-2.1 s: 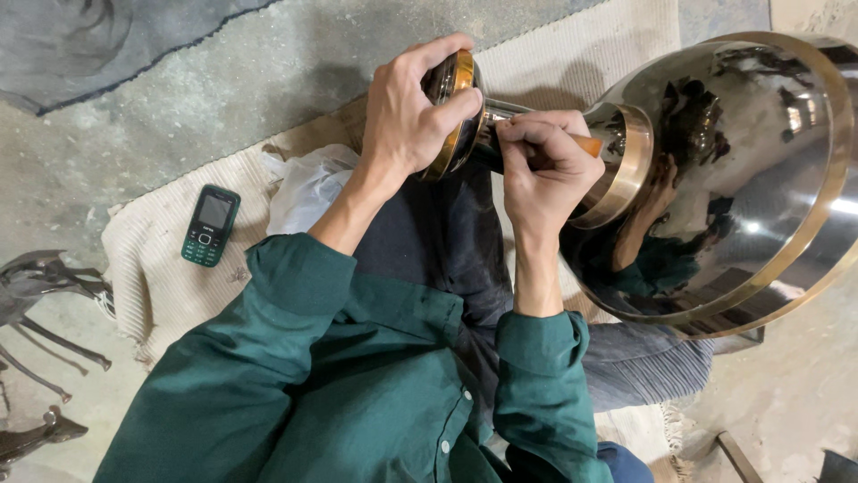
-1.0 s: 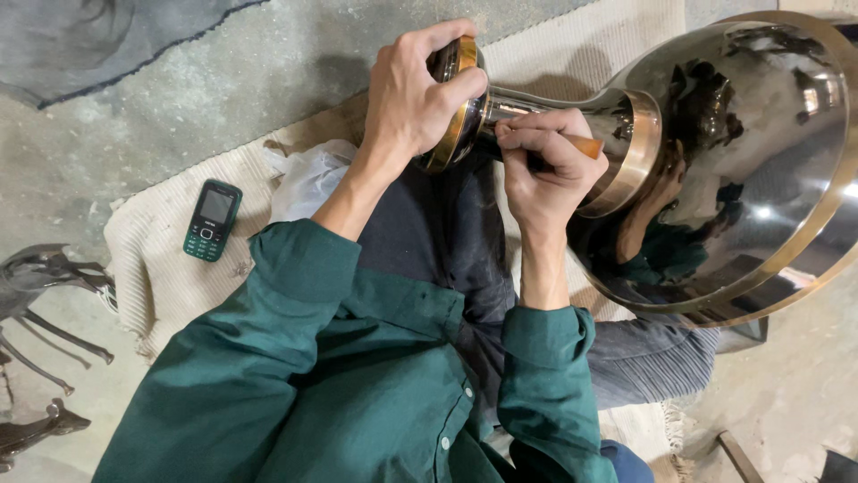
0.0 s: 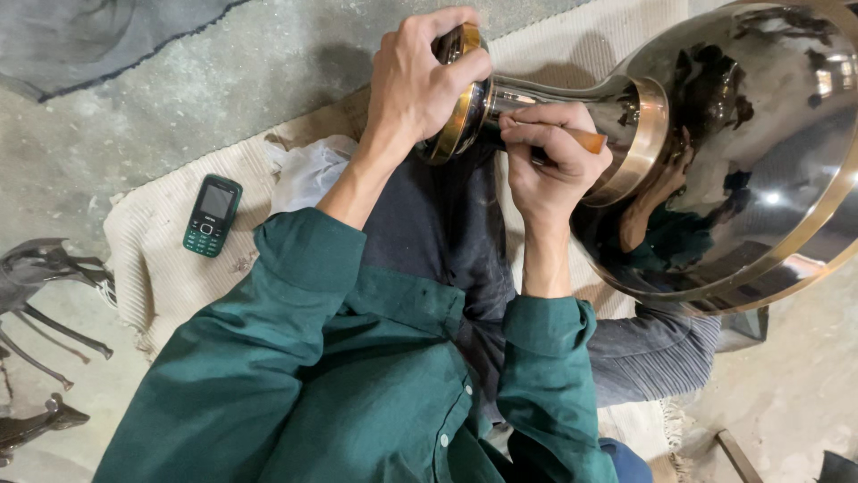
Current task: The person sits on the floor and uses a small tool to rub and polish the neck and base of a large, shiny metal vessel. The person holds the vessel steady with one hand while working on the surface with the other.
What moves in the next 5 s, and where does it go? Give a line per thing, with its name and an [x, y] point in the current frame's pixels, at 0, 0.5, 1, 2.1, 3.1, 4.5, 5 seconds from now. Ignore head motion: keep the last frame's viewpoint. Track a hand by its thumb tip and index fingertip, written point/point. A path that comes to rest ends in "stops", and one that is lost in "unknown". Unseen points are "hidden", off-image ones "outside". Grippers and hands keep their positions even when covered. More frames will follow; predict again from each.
large shiny metal vase with gold bands: [697, 149] [701, 143] [705, 138] [748, 121] [742, 122] [737, 128] [735, 128]
small orange-handled tool: [558, 133] [553, 134] [715, 281] [640, 100] [592, 68] [584, 81] [582, 86]
left hand: [485, 62]/[474, 19] [486, 47]/[476, 16] [485, 55]/[472, 13] [496, 39]/outside [505, 40]/outside [501, 35]/outside [500, 33]/outside
right hand: [503, 118]/[508, 131] [505, 122]/[506, 131] [700, 235]/[696, 245] [585, 92]/[611, 64] [537, 63]/[543, 58] [529, 75]/[539, 79] [528, 72]/[535, 81]

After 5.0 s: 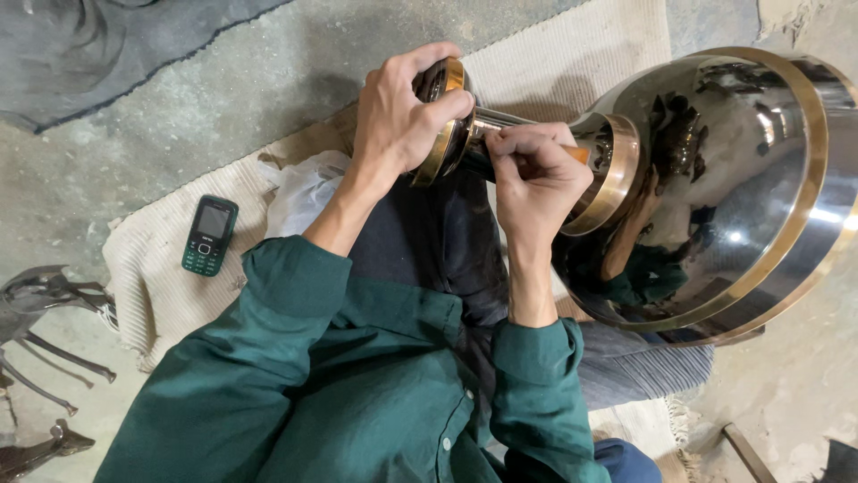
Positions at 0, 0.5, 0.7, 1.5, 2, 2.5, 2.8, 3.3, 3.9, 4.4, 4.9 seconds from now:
large shiny metal vase with gold bands: [676, 184] [672, 184] [673, 182] [665, 182] [665, 177] [668, 177] [669, 176] [672, 171] [680, 177] [685, 155] [682, 156]
small orange-handled tool: [540, 146] [535, 151] [535, 150] [529, 156] [527, 160] [526, 166] [526, 167] [562, 191] [718, 318] [729, 243] [543, 117]
left hand: [464, 103]/[451, 54] [463, 102]/[452, 56] [461, 100]/[450, 62] [464, 91]/[456, 72] [455, 86]/[453, 84] [458, 82]/[448, 72] [458, 85]/[448, 75] [457, 88]/[455, 82] [466, 134]/[461, 53] [459, 104]/[448, 47] [460, 104]/[448, 42]
right hand: [492, 134]/[498, 142] [488, 136]/[496, 148] [489, 135]/[497, 146] [484, 143]/[490, 157] [481, 146]/[488, 160] [481, 153]/[485, 168] [480, 154]/[487, 170] [508, 172]/[518, 176] [720, 298]/[688, 318] [662, 200]/[685, 210] [497, 115]/[505, 111]

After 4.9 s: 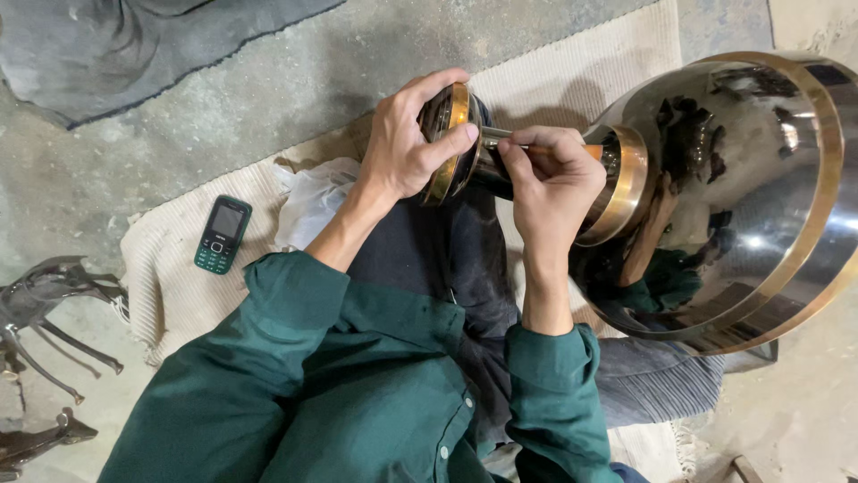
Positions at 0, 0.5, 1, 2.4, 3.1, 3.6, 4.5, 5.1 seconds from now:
small orange-handled tool: [550, 149] [548, 151] [547, 154] [540, 164] [539, 165] [537, 176] stops
left hand: [471, 135]/[462, 75] [469, 132]/[463, 79] [469, 128]/[467, 83] [473, 117]/[466, 80] [471, 114]/[464, 94] [469, 113]/[462, 101] stops
right hand: [506, 145]/[513, 141] [503, 145]/[512, 146] [503, 149]/[510, 148] [500, 157]/[506, 159] [499, 158]/[505, 162] [498, 166]/[503, 173] [494, 171]/[498, 179] [495, 169]/[497, 180]

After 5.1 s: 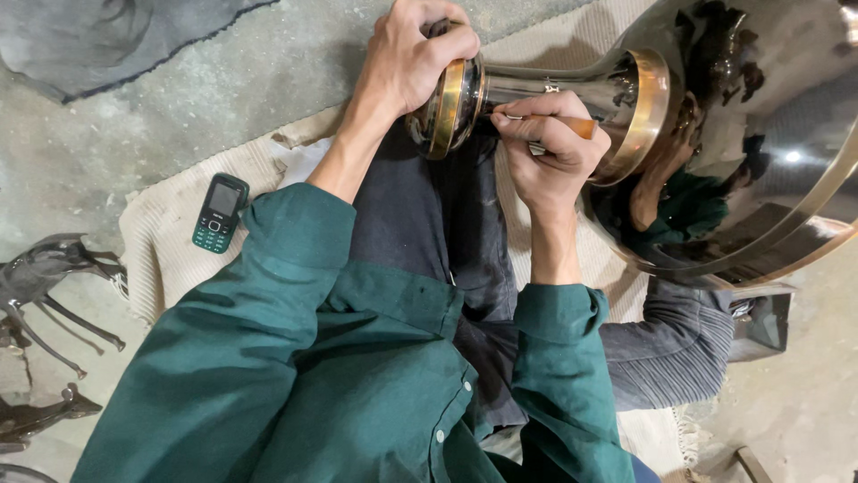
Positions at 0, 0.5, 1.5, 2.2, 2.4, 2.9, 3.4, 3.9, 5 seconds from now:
large shiny metal vase with gold bands: [702, 127] [702, 126] [710, 127] [748, 111] [747, 98] [752, 83] [749, 87] [749, 87] [740, 98]
small orange-handled tool: [540, 121] [540, 125] [568, 138] [589, 95] [579, 77] stops
left hand: [469, 47]/[461, 49] [472, 44]/[463, 46] [471, 44]/[469, 46] [481, 50]/outside [485, 50]/outside [495, 49]/outside [494, 54]/outside [496, 62]/outside [488, 52]/outside
right hand: [500, 113]/[502, 122] [498, 116]/[501, 125] [518, 128]/[527, 130] [532, 86]/[550, 71] [527, 73]/[543, 61] [531, 71]/[542, 71] [533, 68]/[544, 71] [530, 71]/[541, 74] [525, 77]/[535, 85]

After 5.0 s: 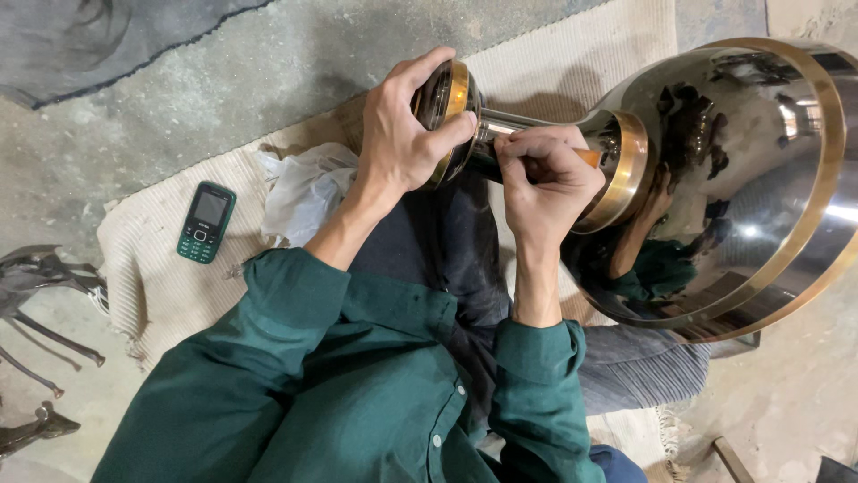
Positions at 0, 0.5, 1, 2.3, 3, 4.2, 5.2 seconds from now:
large shiny metal vase with gold bands: [681, 180] [680, 179] [678, 178] [675, 173] [683, 170] [689, 161] [696, 160]
small orange-handled tool: [550, 149] [549, 152] [549, 153] [542, 157] [542, 160] [793, 263] [558, 122]
left hand: [467, 122]/[445, 51] [469, 117]/[444, 53] [469, 109]/[444, 51] [469, 99]/[452, 68] [466, 99]/[450, 76] [470, 114]/[456, 43] [476, 108]/[458, 35]
right hand: [501, 140]/[510, 151] [500, 141]/[508, 151] [498, 139]/[507, 149] [494, 144]/[502, 153] [494, 147]/[499, 155] [741, 213]/[788, 207] [510, 117]/[518, 115]

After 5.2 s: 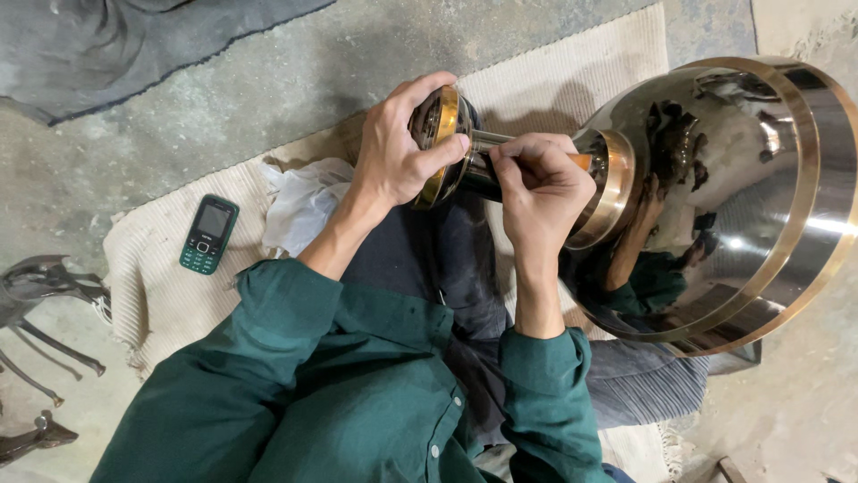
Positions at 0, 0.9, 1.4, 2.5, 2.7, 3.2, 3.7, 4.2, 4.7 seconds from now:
small orange-handled tool: [540, 157] [536, 160] [534, 166] [532, 169] [530, 171] [532, 173] [530, 173] [529, 177] [625, 248]
left hand: [463, 144]/[447, 77] [456, 138]/[447, 82] [460, 135]/[449, 81] [460, 127]/[450, 91] [460, 127]/[451, 91] [462, 125]/[450, 83] [453, 122]/[446, 98] [459, 114]/[451, 101] [460, 113]/[450, 84]
right hand: [496, 152]/[503, 150] [493, 159]/[500, 160] [491, 160]/[497, 164] [492, 161]/[497, 165] [489, 163]/[497, 167] [489, 166]/[498, 171] [491, 167]/[496, 173] [488, 171]/[493, 177] [572, 217]/[590, 218]

